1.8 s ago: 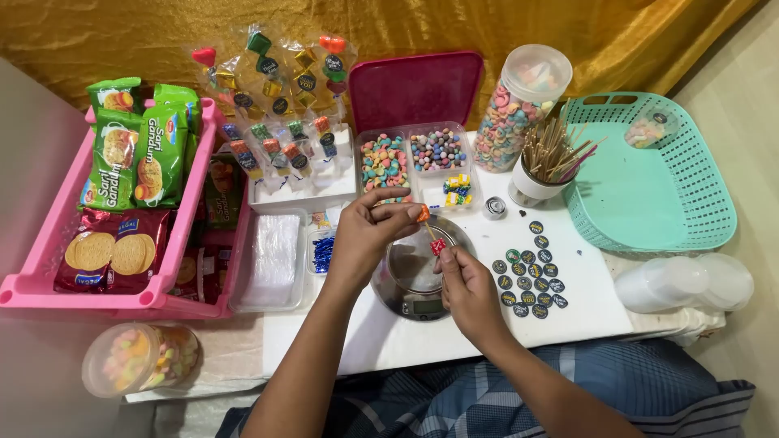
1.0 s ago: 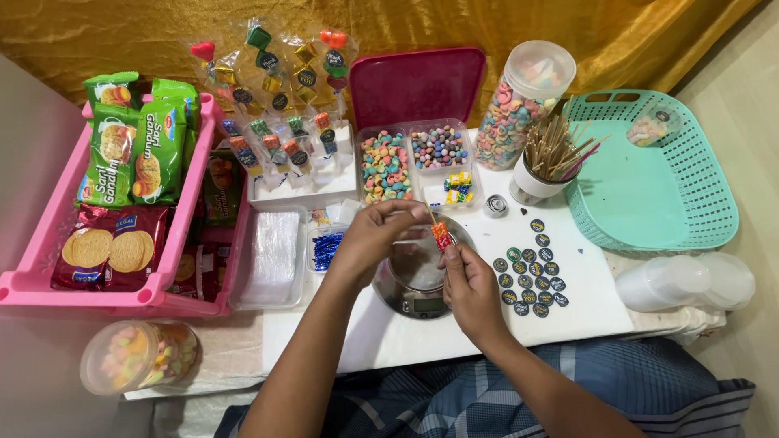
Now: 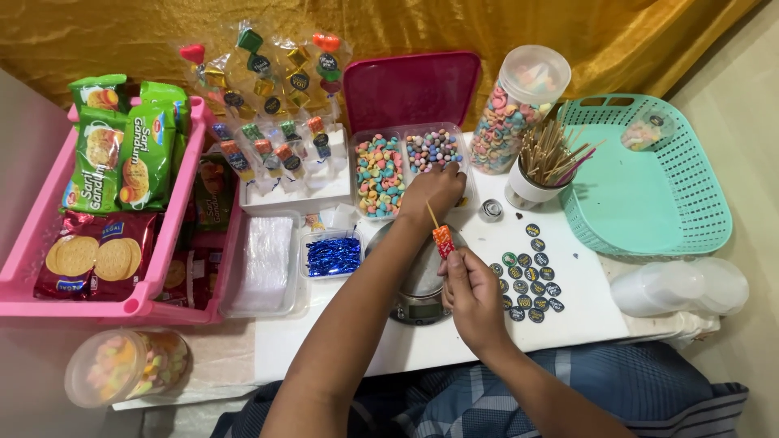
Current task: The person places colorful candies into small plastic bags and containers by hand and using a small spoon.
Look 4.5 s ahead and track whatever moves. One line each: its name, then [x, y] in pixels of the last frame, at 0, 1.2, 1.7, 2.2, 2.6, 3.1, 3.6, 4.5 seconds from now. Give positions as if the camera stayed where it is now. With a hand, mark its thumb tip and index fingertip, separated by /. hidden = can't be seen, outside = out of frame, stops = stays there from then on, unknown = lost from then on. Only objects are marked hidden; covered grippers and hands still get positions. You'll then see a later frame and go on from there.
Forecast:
yellow wrapped candy: hidden [410, 209] [423, 223] stops
left hand: [451, 188]/[455, 182] [414, 202]/[409, 192] [425, 218]/[409, 190] [430, 221]/[408, 200] [426, 222]/[411, 198] [427, 223]/[413, 198] [427, 223]/[414, 201] [429, 226]/[418, 206]
right hand: [456, 255]/[437, 278] [440, 255]/[429, 280] stops

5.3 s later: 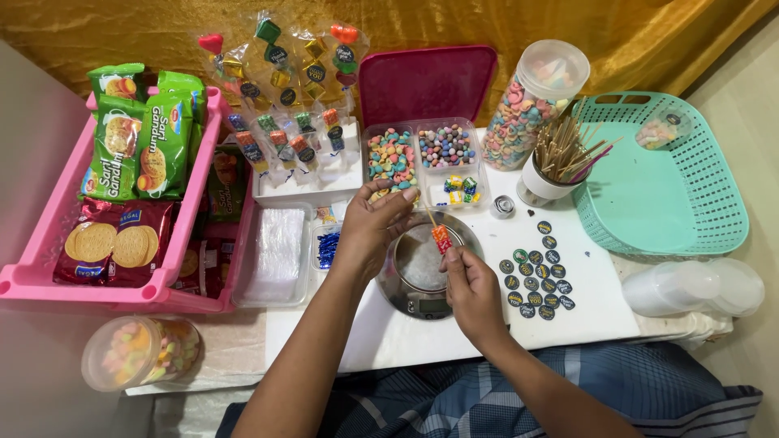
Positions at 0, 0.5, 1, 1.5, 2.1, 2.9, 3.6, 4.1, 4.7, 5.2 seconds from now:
orange wrapped candy: [439, 232] [436, 234] [437, 234] [447, 231] [451, 228] [451, 230] [446, 231] [449, 232] [453, 229] [454, 224]
yellow wrapped candy: [414, 198] [421, 200] [428, 205] [441, 214] [446, 216] [448, 216] [438, 218] [441, 215] [451, 215] [439, 315]
left hand: [412, 192]/[392, 184] [422, 198]/[401, 189] [430, 209]/[408, 196] [452, 217]/[429, 208] [432, 197]/[436, 204] [445, 214]/[441, 199] [441, 219]/[441, 190] [446, 216]/[438, 190] [420, 195]/[442, 184] [427, 211]/[431, 209]

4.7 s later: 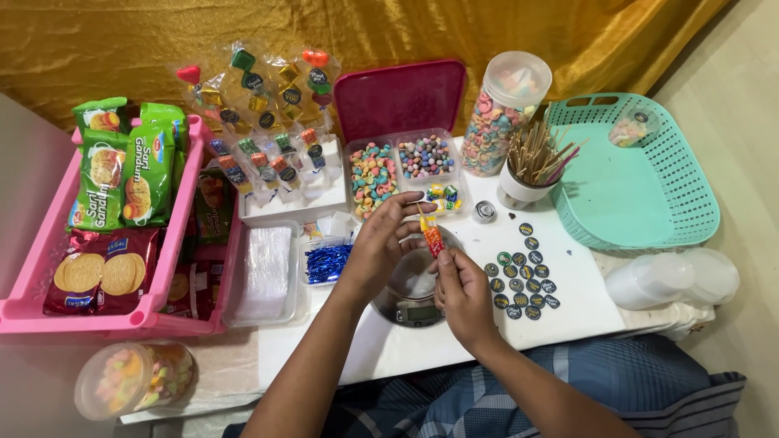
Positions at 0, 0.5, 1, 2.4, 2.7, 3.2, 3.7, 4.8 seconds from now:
wooden skewer with red candy: [436, 247] [438, 242] [456, 231] [500, 202] [496, 203] [432, 234] [428, 238] [428, 240]
orange wrapped candy: [432, 236] [435, 232] [454, 220] [499, 190] [496, 191] [427, 223] [422, 227] [422, 231]
yellow wrapped candy: [427, 223] [425, 321] hidden hidden hidden hidden hidden hidden
green wrapped candy: hidden hidden hidden hidden hidden [400, 193] [397, 199] [416, 221]
left hand: [396, 206]/[419, 194] [408, 220]/[412, 218] [429, 347]/[432, 335] [443, 187]/[452, 188] [440, 184]/[451, 183] [395, 192]/[404, 174] [393, 195]/[398, 185] [420, 223]/[421, 218]
right hand: [446, 255]/[428, 275] [446, 251]/[432, 271] [459, 242]/[449, 262] [507, 211]/[485, 231] [503, 212]/[482, 231] [442, 239]/[433, 264] [438, 245]/[429, 270] [435, 246]/[427, 272]

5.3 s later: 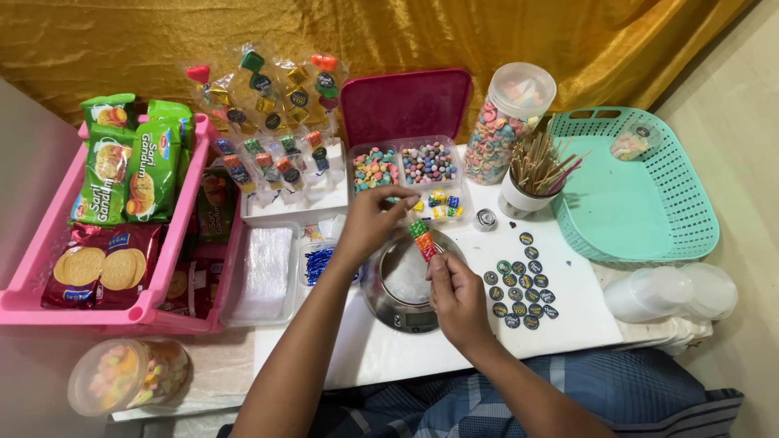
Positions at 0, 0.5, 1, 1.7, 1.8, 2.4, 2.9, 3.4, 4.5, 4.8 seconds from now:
wooden skewer with red candy: [430, 252] [430, 252] [450, 239] [433, 244] [433, 245] [430, 250] [430, 251] [434, 249] stops
orange wrapped candy: [424, 241] [425, 241] [445, 227] [428, 233] [428, 234] [425, 238] [425, 240] [428, 238] stops
green wrapped candy: [417, 229] [419, 228] [440, 213] [422, 222] [421, 222] [420, 227] [418, 228] [423, 225] stops
yellow wrapped candy: hidden hidden [432, 184] [412, 202] [413, 204] [415, 213] stops
left hand: [419, 204]/[421, 196] [437, 191]/[440, 190] [427, 182]/[439, 172] [407, 194]/[409, 188] [410, 197]/[411, 191] [415, 217]/[410, 204] [416, 220]/[411, 208] [415, 210]/[414, 200] [279, 284]/[264, 273] [268, 282]/[267, 279]
right hand: [437, 260]/[427, 284] [440, 259]/[426, 284] [457, 247]/[442, 272] [441, 252]/[430, 277] stops

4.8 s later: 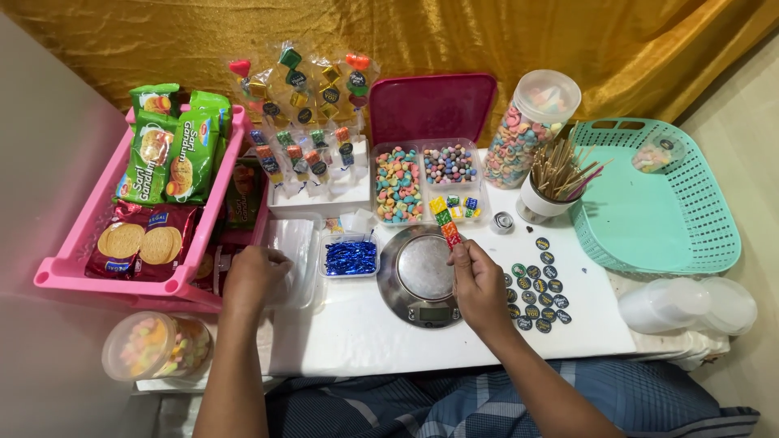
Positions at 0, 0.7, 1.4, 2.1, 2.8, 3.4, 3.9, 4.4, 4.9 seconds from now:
wooden skewer with red candy: [454, 240] [452, 241] [451, 242] [419, 272] [463, 248] [440, 247] [439, 246] [444, 243] [429, 237]
orange wrapped candy: [449, 229] [447, 230] [444, 230] [408, 265] [462, 235] [434, 236] [432, 235] [438, 232] [423, 227]
green wrapped candy: [443, 218] [441, 219] [437, 219] [396, 258] [461, 222] [426, 225] [425, 224] [431, 222] [415, 216]
yellow wrapped candy: [438, 206] [436, 207] [428, 208] [383, 251] [460, 207] [418, 213] [416, 213] [425, 209] [408, 205]
small clear plastic bag: [288, 251] [281, 225] [398, 244] [406, 294] [414, 243] [376, 199] [378, 205] [415, 213] [409, 212]
left hand: [290, 267]/[288, 266] [284, 239]/[273, 214] [389, 274]/[399, 247] [395, 311]/[397, 277] [440, 259]/[449, 243] [380, 187]/[380, 190] [398, 192]/[400, 200] [442, 233]/[440, 231] [425, 224]/[427, 230]
right hand: [460, 247]/[446, 270] [458, 248]/[445, 271] [461, 247]/[451, 271] [426, 272]/[433, 299] [467, 258]/[451, 275] [447, 251]/[444, 275] [447, 248]/[444, 271] [451, 250]/[443, 281] [442, 256]/[431, 276]

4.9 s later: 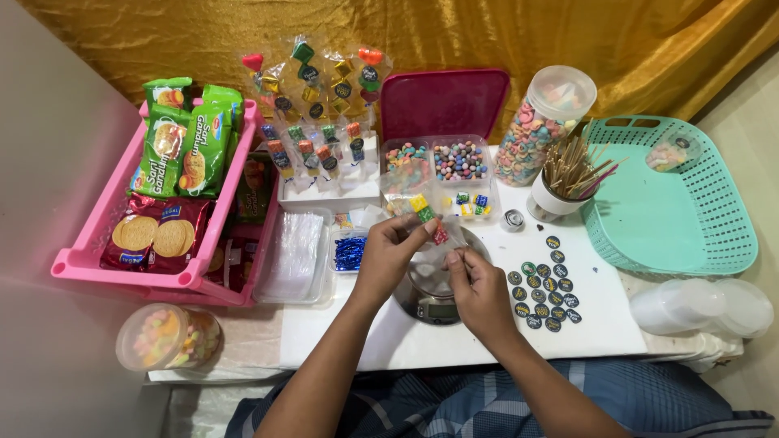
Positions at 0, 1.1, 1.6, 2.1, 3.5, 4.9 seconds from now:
wooden skewer with red candy: [439, 235] [422, 216] [428, 214] [422, 211] [408, 272] [431, 248]
orange wrapped candy: [433, 225] [416, 205] [422, 202] [417, 199] [396, 261] [426, 236]
green wrapped candy: [426, 214] [409, 193] [415, 189] [412, 186] [383, 250] [421, 223]
yellow wrapped candy: [419, 203] [401, 181] [408, 175] [407, 172] [371, 239] [414, 208]
small clear plastic bag: [420, 209] [415, 203] [420, 203] [416, 198] [392, 259] [424, 234]
left hand: [436, 222]/[437, 228] [435, 235]/[434, 232] [443, 243]/[442, 231] [435, 246]/[436, 226] [409, 289]/[432, 231] [433, 269]/[425, 211]
right hand: [452, 254]/[441, 275] [449, 260]/[438, 284] [452, 261]/[440, 281] [440, 258]/[441, 250] [465, 274]/[418, 278] [433, 277]/[439, 243]

